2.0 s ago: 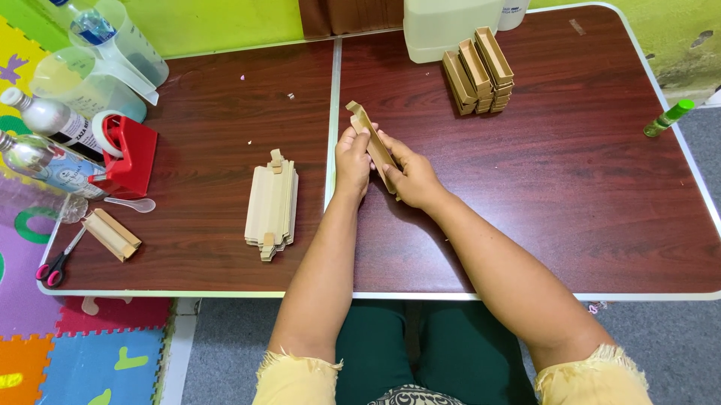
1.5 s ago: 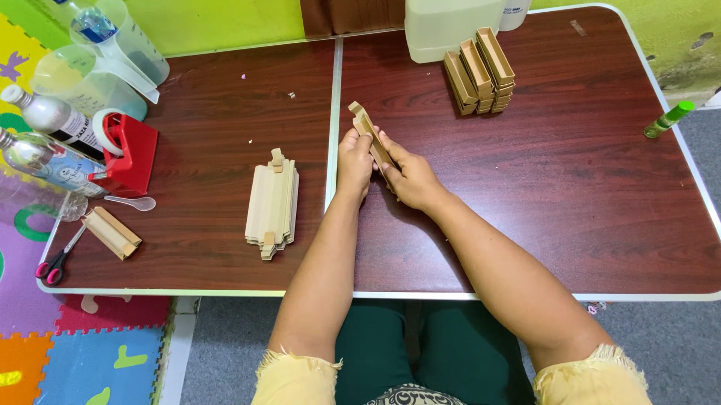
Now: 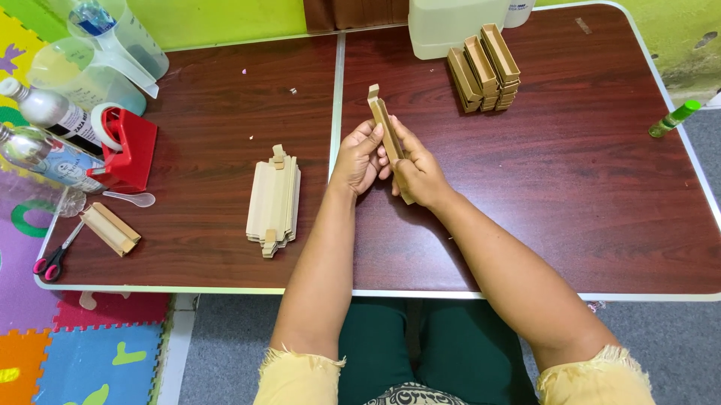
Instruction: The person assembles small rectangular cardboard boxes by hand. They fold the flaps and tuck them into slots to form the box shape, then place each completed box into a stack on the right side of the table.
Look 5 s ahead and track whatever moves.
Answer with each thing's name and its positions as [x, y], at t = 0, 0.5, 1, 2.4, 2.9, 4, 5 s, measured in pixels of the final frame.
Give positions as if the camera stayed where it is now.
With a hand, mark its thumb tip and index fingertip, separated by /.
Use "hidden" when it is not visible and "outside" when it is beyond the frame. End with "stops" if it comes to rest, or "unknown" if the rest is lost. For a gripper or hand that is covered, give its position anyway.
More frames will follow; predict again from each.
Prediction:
small brown cardboard box: [389, 138] [370, 133] [362, 129] [352, 121] [360, 120] stops
left hand: [384, 124]/[389, 123] [355, 118]/[361, 108] [344, 115]/[350, 106] [345, 116]/[353, 107] [356, 118]/[363, 109] [354, 118]/[363, 110] [362, 121]/[373, 113]
right hand: [396, 160]/[391, 110] [406, 151]/[399, 124] [393, 157]/[394, 151] [397, 168]/[386, 145] [392, 151]/[392, 152] [391, 156]/[399, 134] [384, 154]/[382, 154]

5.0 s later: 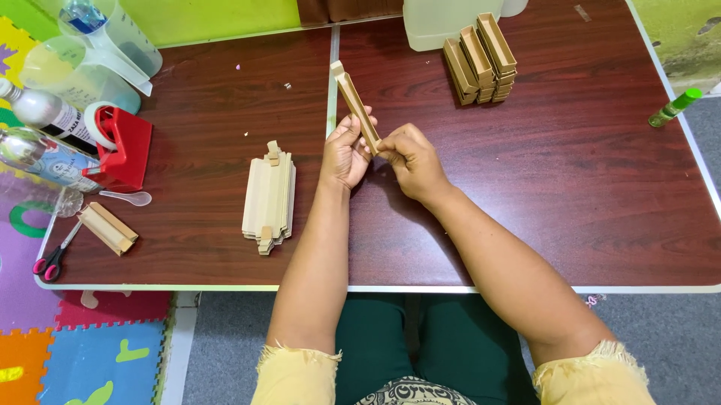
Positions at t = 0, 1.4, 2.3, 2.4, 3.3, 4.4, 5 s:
small brown cardboard box: [358, 111] [410, 143] stops
left hand: [358, 115]/[369, 107] [412, 148]/[413, 140] [409, 138]/[418, 120] [409, 138]/[418, 120] [409, 138]/[416, 122] [416, 141]/[420, 125] [420, 147]/[421, 127]
right hand: [379, 149]/[378, 149] [409, 123]/[421, 105] [412, 125]/[429, 105] [414, 124]/[431, 106] [421, 116]/[427, 104] [427, 113]/[426, 111] [426, 119]/[430, 113]

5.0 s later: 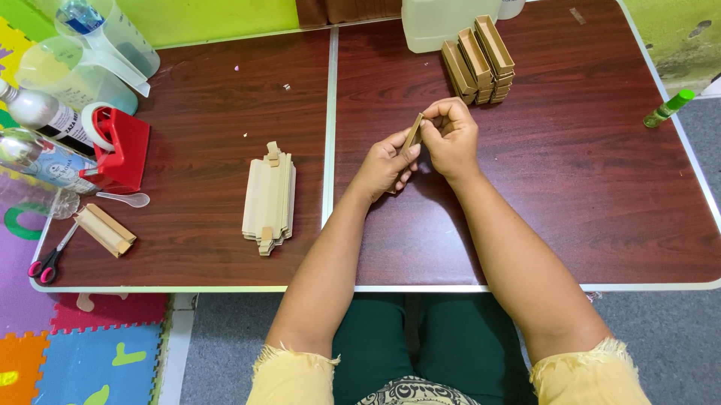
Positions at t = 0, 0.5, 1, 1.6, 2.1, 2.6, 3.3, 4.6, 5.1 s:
small brown cardboard box: [407, 147] [408, 146] [412, 146] [408, 147] [386, 130] [385, 126] [375, 134] stops
left hand: [419, 147]/[419, 127] [420, 147]/[419, 124] [425, 152]/[421, 126] [418, 142]/[417, 124] [378, 117]/[390, 117] [363, 114]/[359, 96] [351, 121]/[350, 111] [346, 112]/[358, 102] [346, 112]/[359, 103]
right hand: [424, 119]/[429, 113] [428, 123]/[427, 113] [438, 120]/[435, 110] [432, 125]/[432, 103] [383, 159]/[394, 107] [398, 146]/[386, 116] [390, 153]/[374, 129] stops

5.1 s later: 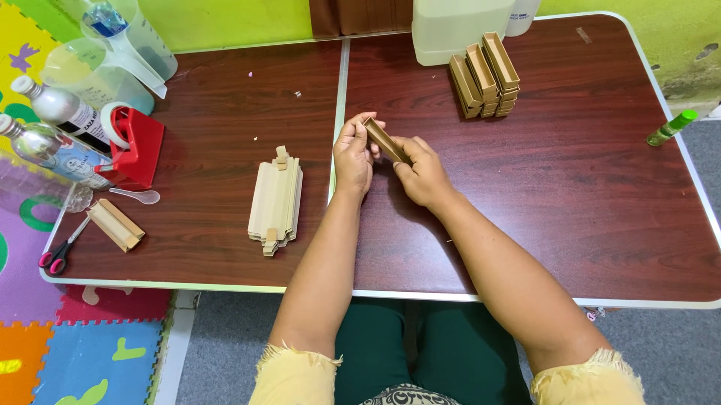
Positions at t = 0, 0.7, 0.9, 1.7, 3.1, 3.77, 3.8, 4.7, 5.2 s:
small brown cardboard box: [389, 145] [386, 145] [383, 145] [378, 149] [389, 143] [376, 134] [377, 133] [366, 149] [382, 155]
left hand: [358, 121]/[371, 113] [376, 131]/[370, 106] [370, 133]/[367, 109] [358, 131]/[363, 115] [358, 126]/[369, 108] [333, 123]/[340, 113] [333, 123]/[341, 112] [343, 119]/[350, 103] [369, 122]/[381, 109]
right hand: [396, 163]/[387, 140] [393, 162]/[387, 137] [390, 164]/[385, 137] [386, 168]/[379, 142] [392, 159]/[385, 139] [397, 150]/[399, 136] [397, 149]/[399, 136] [368, 184]/[374, 144] [381, 182]/[377, 133]

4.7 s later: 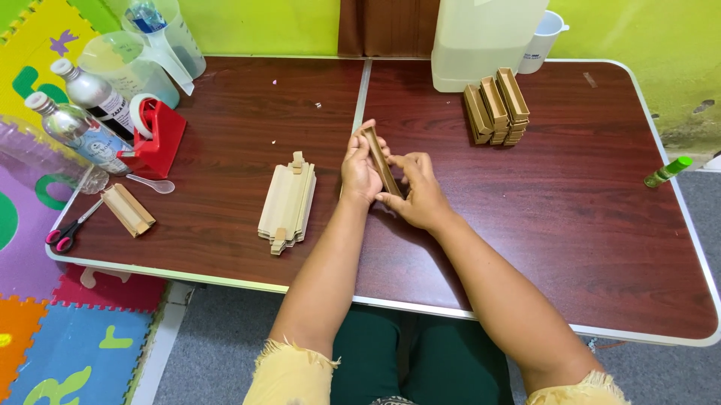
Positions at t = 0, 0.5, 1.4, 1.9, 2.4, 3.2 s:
small brown cardboard box: [382, 164] [398, 171] [394, 172] [377, 164] stops
left hand: [362, 134]/[370, 119] [388, 139]/[400, 127] [386, 137]/[397, 126] [363, 133]/[371, 120] stops
right hand: [381, 197]/[391, 160] [394, 196]/[395, 150] [402, 186]/[401, 144] [397, 207]/[389, 194] [391, 205]/[387, 199] [385, 201]/[386, 204]

